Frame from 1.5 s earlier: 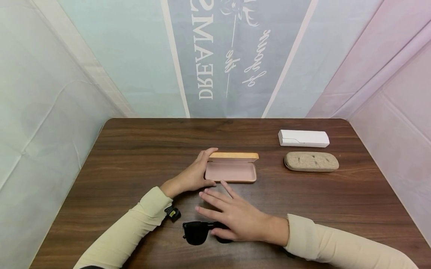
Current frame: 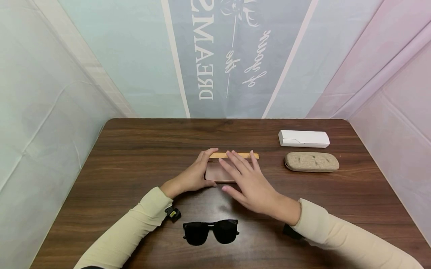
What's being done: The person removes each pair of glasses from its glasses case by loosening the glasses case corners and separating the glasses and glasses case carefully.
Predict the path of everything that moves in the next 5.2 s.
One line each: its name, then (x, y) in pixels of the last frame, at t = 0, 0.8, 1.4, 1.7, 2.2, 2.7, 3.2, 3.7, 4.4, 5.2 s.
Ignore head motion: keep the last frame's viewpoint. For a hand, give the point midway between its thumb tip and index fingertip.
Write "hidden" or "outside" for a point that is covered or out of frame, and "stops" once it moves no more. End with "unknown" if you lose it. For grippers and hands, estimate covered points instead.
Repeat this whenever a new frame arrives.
left hand: (220, 168) (220, 168) (220, 168) (221, 168) (220, 168) (220, 168) (219, 170) (219, 171) (219, 176) (219, 178)
right hand: (223, 174) (243, 153) (250, 149) (250, 150) (249, 152) (247, 155) (247, 158) (247, 162) (247, 171) (247, 177)

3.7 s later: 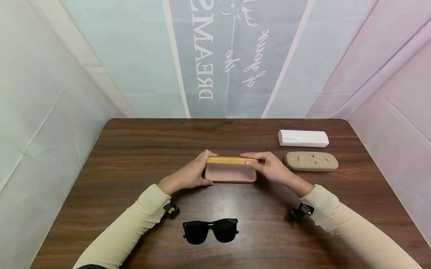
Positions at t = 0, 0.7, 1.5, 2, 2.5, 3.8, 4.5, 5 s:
yellow glasses case: (231, 170) (231, 169) (231, 170) (231, 171) (231, 171) (215, 153) (200, 143) (198, 141)
left hand: (219, 170) (218, 175) (218, 177) (219, 178) (219, 178) (203, 157) (189, 146) (187, 143)
right hand: (247, 161) (247, 170) (247, 176) (245, 172) (246, 172) (229, 153) (215, 143) (212, 140)

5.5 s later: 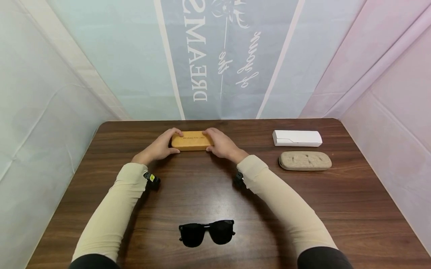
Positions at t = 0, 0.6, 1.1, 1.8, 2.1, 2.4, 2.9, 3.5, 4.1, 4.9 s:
left hand: (182, 144) (183, 138) (184, 138) (184, 138) (184, 138) (186, 137) (189, 131) (199, 134) (219, 142) (249, 147)

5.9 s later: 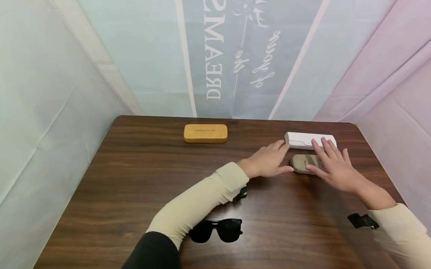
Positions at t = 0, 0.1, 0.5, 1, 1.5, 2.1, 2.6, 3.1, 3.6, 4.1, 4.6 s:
beige patterned glasses case: (314, 164) (314, 164) (314, 164) (314, 164) (315, 164) (314, 164) (315, 166) (315, 167) (312, 167) (303, 165) (289, 164)
left hand: (297, 156) (301, 157) (307, 161) (309, 165) (309, 167) (307, 169) (306, 168) (305, 169) (301, 168) (292, 166) (279, 163)
right hand: (315, 152) (320, 151) (333, 155) (334, 161) (337, 165) (337, 166) (337, 167) (336, 167) (333, 168) (324, 168) (310, 166)

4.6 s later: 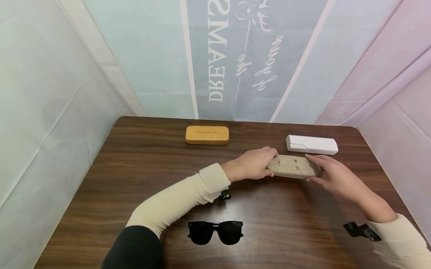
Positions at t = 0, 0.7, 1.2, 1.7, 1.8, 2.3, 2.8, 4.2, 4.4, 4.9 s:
beige patterned glasses case: (293, 167) (273, 166) (258, 166) (248, 168) (245, 168) stops
left hand: (281, 166) (260, 165) (247, 167) (236, 168) (234, 168) (229, 170) (233, 171) stops
right hand: (311, 169) (290, 167) (277, 168) (265, 169) (263, 169) (258, 171) (258, 172) (259, 172) (261, 173) (263, 173)

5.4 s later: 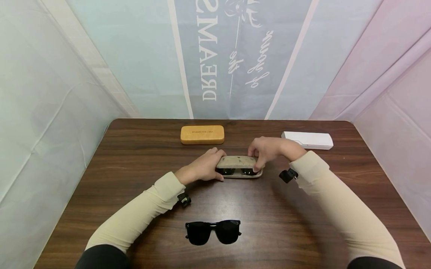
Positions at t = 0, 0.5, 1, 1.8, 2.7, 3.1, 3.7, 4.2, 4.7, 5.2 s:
right hand: (256, 167) (256, 162) (261, 159) (256, 156) (254, 138) (253, 136) (248, 148) (244, 159) (242, 168) (239, 175)

